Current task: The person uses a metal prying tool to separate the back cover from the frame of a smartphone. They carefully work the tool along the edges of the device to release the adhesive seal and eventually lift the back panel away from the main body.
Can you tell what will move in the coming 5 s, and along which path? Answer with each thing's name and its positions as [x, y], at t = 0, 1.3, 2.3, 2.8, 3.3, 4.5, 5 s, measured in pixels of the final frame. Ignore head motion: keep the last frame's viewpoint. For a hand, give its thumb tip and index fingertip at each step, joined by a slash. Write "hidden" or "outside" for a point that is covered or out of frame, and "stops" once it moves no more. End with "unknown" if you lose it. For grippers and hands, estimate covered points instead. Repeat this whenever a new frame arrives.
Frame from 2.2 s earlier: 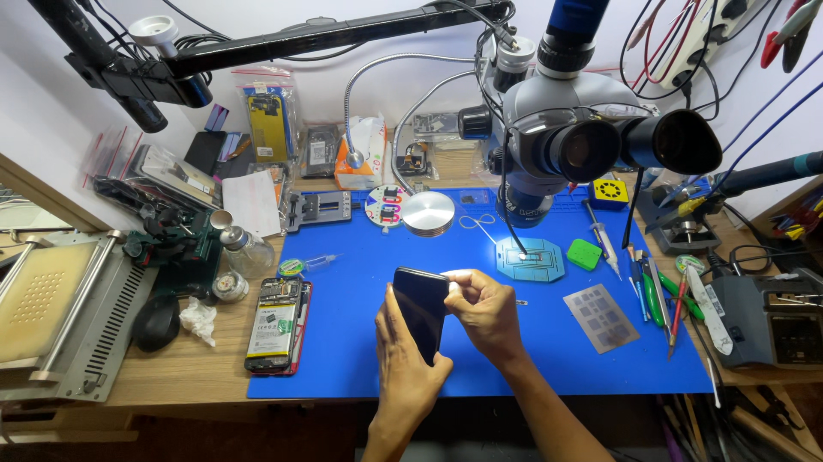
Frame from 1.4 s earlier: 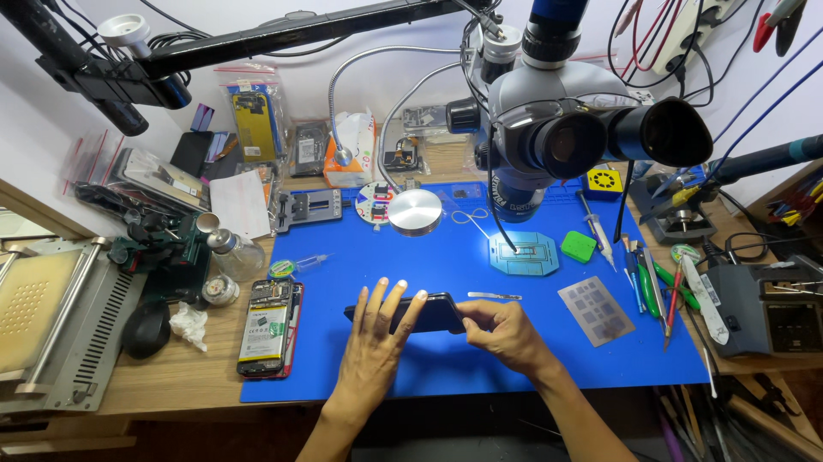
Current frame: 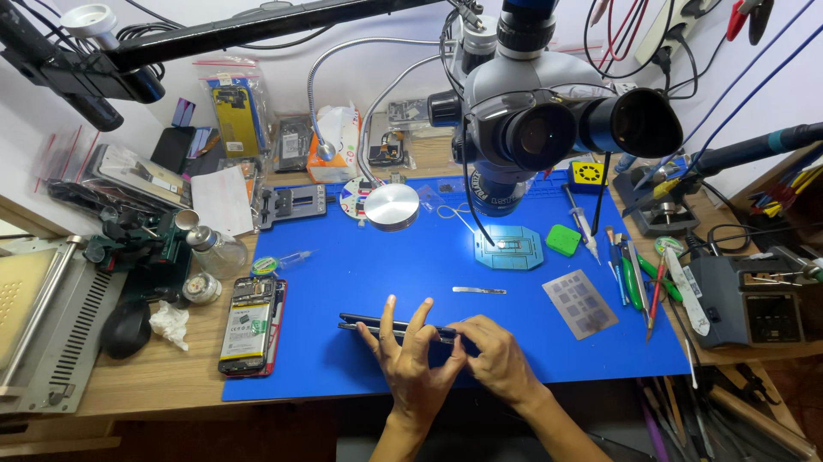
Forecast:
dark smartphone: [399, 331] [396, 327] [387, 317] [386, 319] [388, 317] [390, 321] [372, 319]
dark gray phone back cover: [396, 322] [396, 320] [387, 312] [386, 316] [388, 313] [390, 318] [372, 317]
left hand: [457, 338]/[441, 347] [384, 353]/[344, 337] [407, 341]/[374, 291] [406, 351]/[370, 291] [408, 348]/[371, 289] [412, 348]/[377, 291] [404, 340]/[349, 297]
right hand: [456, 348]/[448, 335] [427, 348]/[420, 332] [433, 348]/[425, 313] [431, 357]/[434, 314] [428, 360]/[434, 318] [423, 363]/[431, 305] [424, 337]/[442, 284]

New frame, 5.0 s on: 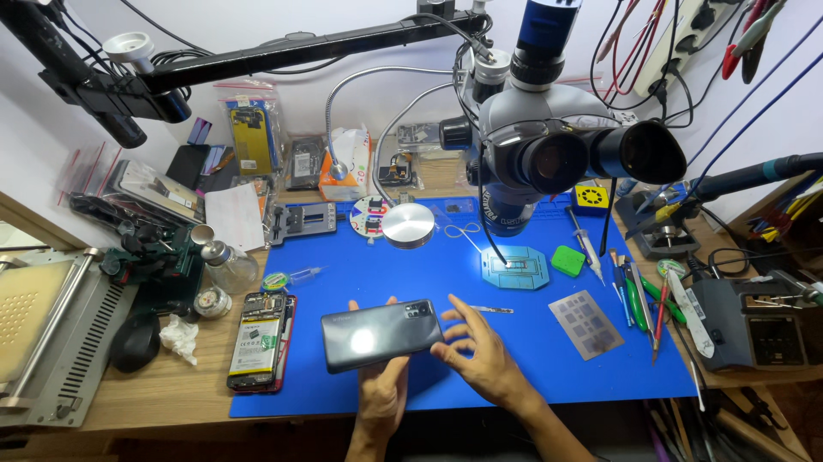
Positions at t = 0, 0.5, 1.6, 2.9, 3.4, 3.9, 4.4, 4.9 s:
dark smartphone: [382, 336] [419, 334] [410, 317] [408, 317] [400, 320] [402, 325] [391, 327] [420, 333]
dark gray phone back cover: [382, 334] [419, 334] [407, 317] hidden hidden hidden hidden [418, 333]
left hand: [414, 357]/[360, 314] [355, 366]/[417, 329] [429, 358]/[397, 306] [423, 370]/[376, 301] [412, 375]/[366, 304] [409, 385]/[373, 308] [409, 348]/[379, 312] [425, 343]/[401, 313]
right hand: [435, 355]/[451, 303] [455, 299]/[445, 289] [435, 367]/[424, 336] [433, 320]/[421, 300] [425, 318]/[415, 305] [432, 313]/[424, 300] [405, 352]/[413, 311] [436, 365]/[425, 331]

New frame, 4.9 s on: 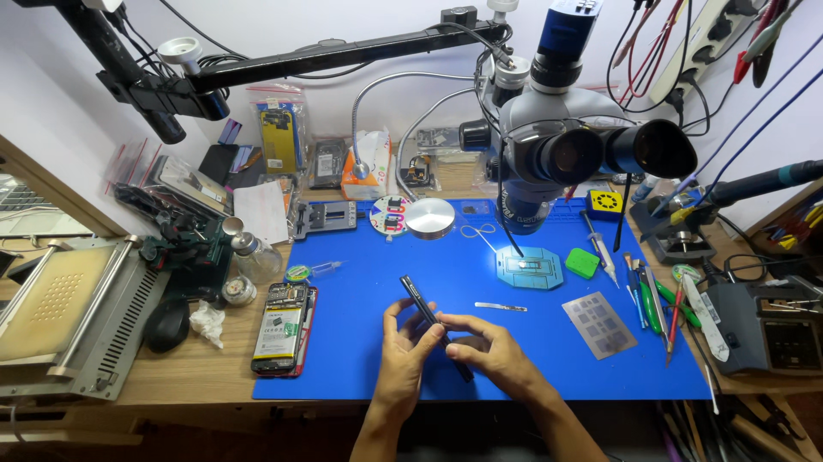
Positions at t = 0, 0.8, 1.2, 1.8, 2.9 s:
dark smartphone: [435, 326] [432, 319] [430, 321] [437, 315] [448, 315]
dark gray phone back cover: [432, 326] [428, 319] [424, 321] [418, 326] [415, 331]
left hand: [440, 335]/[417, 306] [431, 302]/[415, 291] [416, 301]/[409, 292] [404, 302]/[407, 287] [390, 303]/[413, 290]
right hand: [450, 356]/[439, 325] [443, 345]/[437, 315] [439, 345]/[429, 317] [444, 341]/[434, 324] [460, 329]/[448, 313]

